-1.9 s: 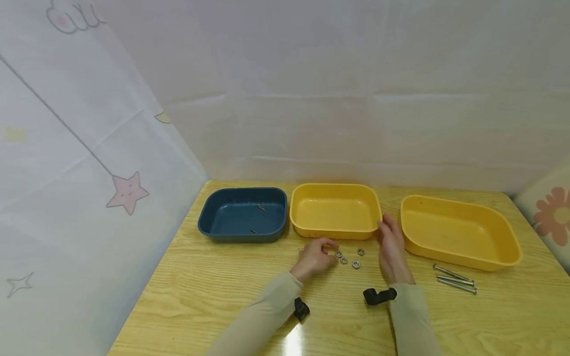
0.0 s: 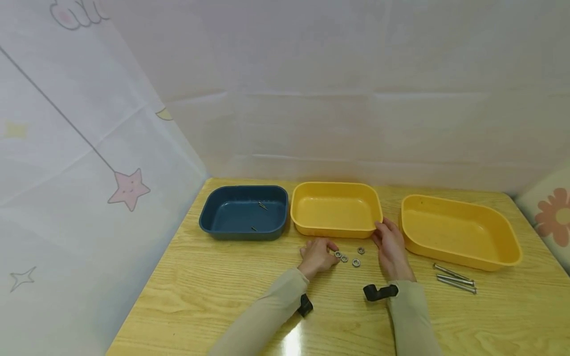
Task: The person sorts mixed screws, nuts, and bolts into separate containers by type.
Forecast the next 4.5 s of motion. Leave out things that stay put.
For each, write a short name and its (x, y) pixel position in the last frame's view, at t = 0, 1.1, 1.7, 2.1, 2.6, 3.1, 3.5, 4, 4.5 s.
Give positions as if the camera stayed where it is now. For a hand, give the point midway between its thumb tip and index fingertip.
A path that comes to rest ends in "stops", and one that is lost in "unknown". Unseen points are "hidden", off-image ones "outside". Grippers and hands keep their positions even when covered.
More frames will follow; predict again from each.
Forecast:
silver hex nut: (338, 255) (335, 255) (328, 249) (326, 240) (321, 223) (316, 222) (313, 221) (313, 221) hidden
left hand: (331, 257) (329, 258) (323, 250) (320, 241) (314, 226) (309, 223) stops

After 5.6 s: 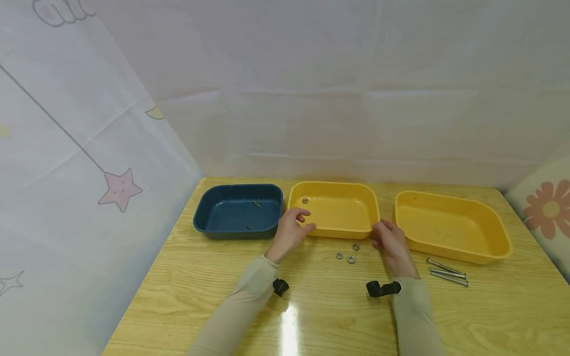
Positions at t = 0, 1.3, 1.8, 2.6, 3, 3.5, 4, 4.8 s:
left hand: (306, 220) (334, 255) (332, 257) stops

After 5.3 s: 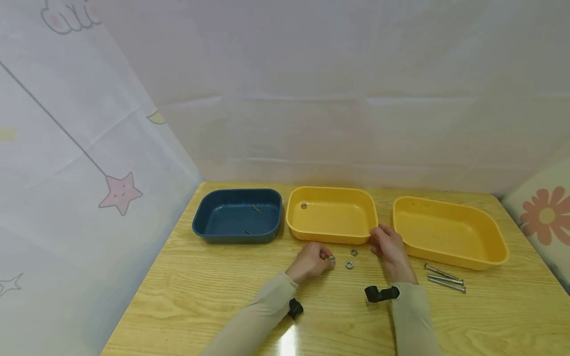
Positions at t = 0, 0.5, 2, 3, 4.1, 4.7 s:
silver hex nut: (331, 259) (331, 256) (313, 232) (312, 227) (321, 227) (321, 227)
left hand: (326, 263) (325, 260) (309, 235) (306, 229) stops

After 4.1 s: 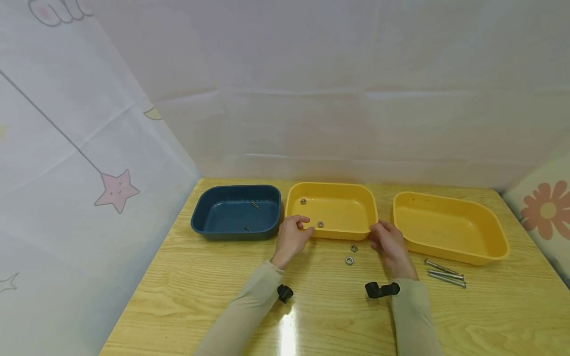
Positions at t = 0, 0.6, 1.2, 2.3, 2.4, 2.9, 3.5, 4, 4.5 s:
left hand: (305, 225) (307, 224) (334, 240) (343, 259) (343, 260) (343, 263) stops

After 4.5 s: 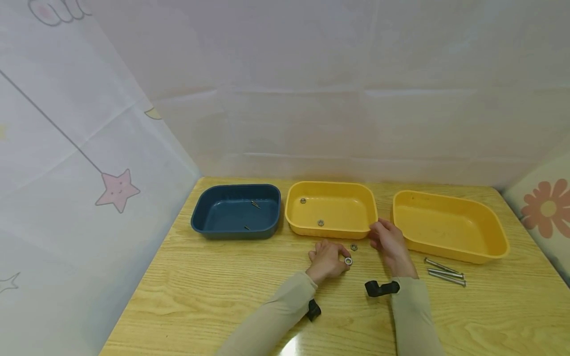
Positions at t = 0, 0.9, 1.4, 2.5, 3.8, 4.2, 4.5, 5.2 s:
large silver hex nut: (348, 261) (347, 262) (347, 261) (342, 256) (336, 234) (337, 230) (336, 226) (337, 224)
left hand: (343, 265) (341, 266) (341, 266) (337, 260) (332, 236) (332, 230) (332, 228) (332, 224)

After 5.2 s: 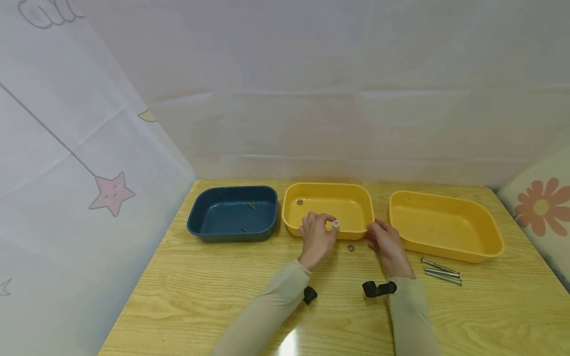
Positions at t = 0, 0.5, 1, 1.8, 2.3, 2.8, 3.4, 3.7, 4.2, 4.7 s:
large silver hex nut: (335, 224) (337, 224) (336, 225) (331, 202) stops
left hand: (330, 225) (331, 225) (331, 225) (331, 223) (331, 221) (336, 236) (341, 246) (345, 248) (345, 249) (343, 256)

